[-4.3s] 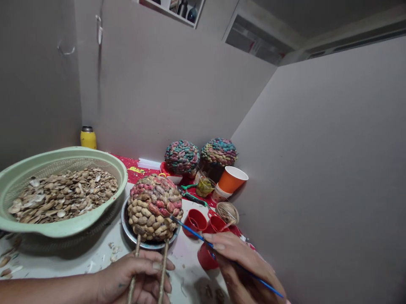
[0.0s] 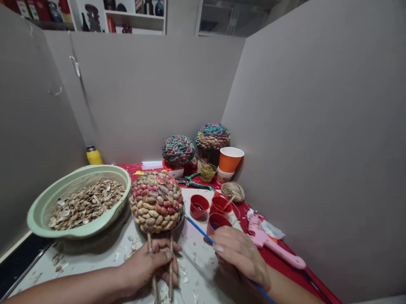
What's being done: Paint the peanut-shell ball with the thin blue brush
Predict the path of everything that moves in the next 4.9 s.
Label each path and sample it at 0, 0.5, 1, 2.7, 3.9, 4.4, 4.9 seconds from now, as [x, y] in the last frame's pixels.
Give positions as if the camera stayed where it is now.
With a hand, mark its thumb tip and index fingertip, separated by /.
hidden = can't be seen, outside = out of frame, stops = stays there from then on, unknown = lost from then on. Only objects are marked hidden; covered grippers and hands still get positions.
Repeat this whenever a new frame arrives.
thin blue paintbrush: [219, 250] [223, 247] [231, 245] [249, 215] [246, 217] [244, 197] [197, 186]
peanut-shell ball with two stick legs: [157, 203] [153, 194] [167, 196] [157, 201] stops
left hand: [177, 249]/[179, 250] [170, 241]/[161, 248] [147, 231]/[143, 224] [148, 235]/[142, 235] [145, 231]/[144, 240] unknown
right hand: [222, 257]/[211, 251] [231, 257]/[218, 254] [239, 255]/[227, 254] [247, 211]/[245, 219] [243, 210]/[242, 216] [247, 191]/[246, 197] [195, 181]/[196, 188]

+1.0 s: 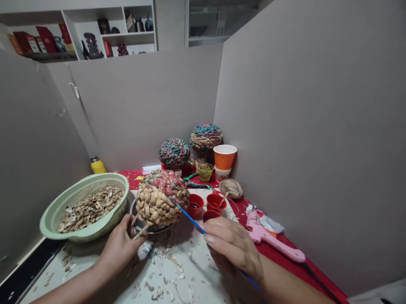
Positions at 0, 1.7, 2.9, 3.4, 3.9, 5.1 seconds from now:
thin blue paintbrush: [207, 236] [234, 209] [235, 212] [226, 193] [181, 186] [185, 203]
peanut-shell ball with two stick legs: [162, 198] [152, 203] stops
left hand: [143, 232]/[140, 226] [141, 234]/[141, 236] [139, 231]/[142, 240] unknown
right hand: [214, 244]/[203, 243] [232, 206]/[231, 214] [230, 205]/[233, 213] [226, 186]/[230, 193] [177, 181]/[182, 188] [185, 207]/[176, 202]

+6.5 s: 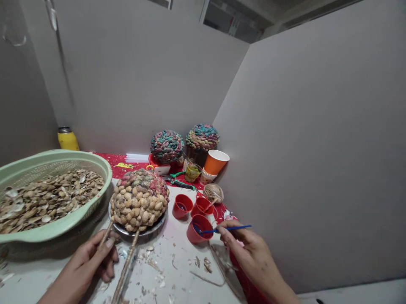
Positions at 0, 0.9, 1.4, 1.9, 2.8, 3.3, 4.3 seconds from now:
thin blue paintbrush: [223, 230] [193, 194] [194, 198] [195, 201] [196, 202] [191, 204] [198, 218]
left hand: [118, 238]/[118, 253] [116, 239]/[120, 240] [116, 240]/[121, 240] [116, 241]/[120, 244] [118, 240]/[122, 236] unknown
right hand: [220, 227]/[217, 233] [189, 191]/[190, 195] [190, 194]/[189, 198] [189, 200]/[186, 198] [191, 203]/[186, 199] [188, 205]/[182, 202] [192, 215]/[185, 212]

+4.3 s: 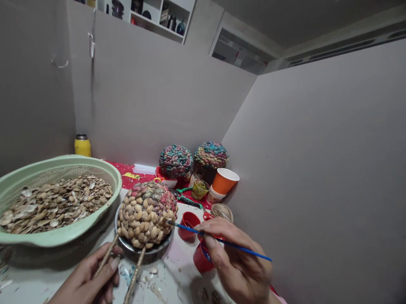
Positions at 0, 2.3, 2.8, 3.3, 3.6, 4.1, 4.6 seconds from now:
thin blue paintbrush: [214, 239] [229, 250] [243, 248] [217, 218] [198, 209] [215, 233] [217, 257]
right hand: [206, 235]/[201, 231] [223, 249]/[217, 245] [247, 238]/[246, 242] [225, 209]/[223, 208] [201, 200]/[200, 200] [208, 229]/[205, 224] [211, 253]/[201, 246]

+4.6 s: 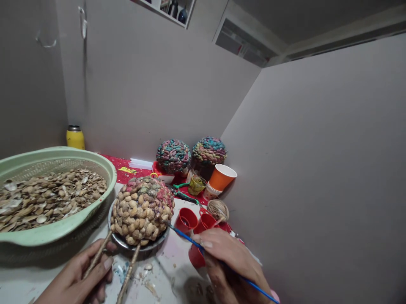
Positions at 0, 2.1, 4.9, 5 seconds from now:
thin blue paintbrush: [214, 257] [198, 247] hidden [228, 214]
right hand: [208, 252]/[198, 246] [199, 252]/[190, 241] unknown

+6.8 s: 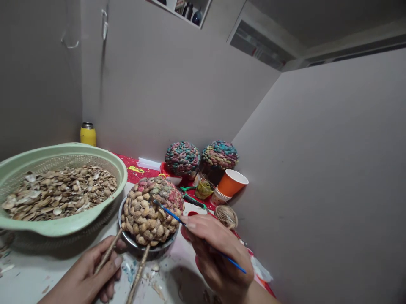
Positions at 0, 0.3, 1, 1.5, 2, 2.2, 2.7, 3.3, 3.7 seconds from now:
thin blue paintbrush: [194, 232] [197, 232] [220, 252] [293, 254] [241, 255] [228, 257] [253, 258] [222, 212] [208, 208]
left hand: [127, 253]/[125, 246] [125, 254]/[124, 246] [125, 255]/[125, 246] [130, 255]/[126, 244] [130, 257]/[125, 247] [130, 260]/[124, 249] [133, 260]/[124, 249] [128, 259]/[123, 249] [126, 258]/[124, 249]
right hand: [195, 239]/[190, 232] [195, 239]/[190, 233] [211, 248]/[209, 246] [283, 246]/[284, 242] [235, 252]/[229, 250] [226, 257]/[221, 254] [258, 254]/[251, 254] [228, 208]/[220, 209] [210, 203]/[206, 206]

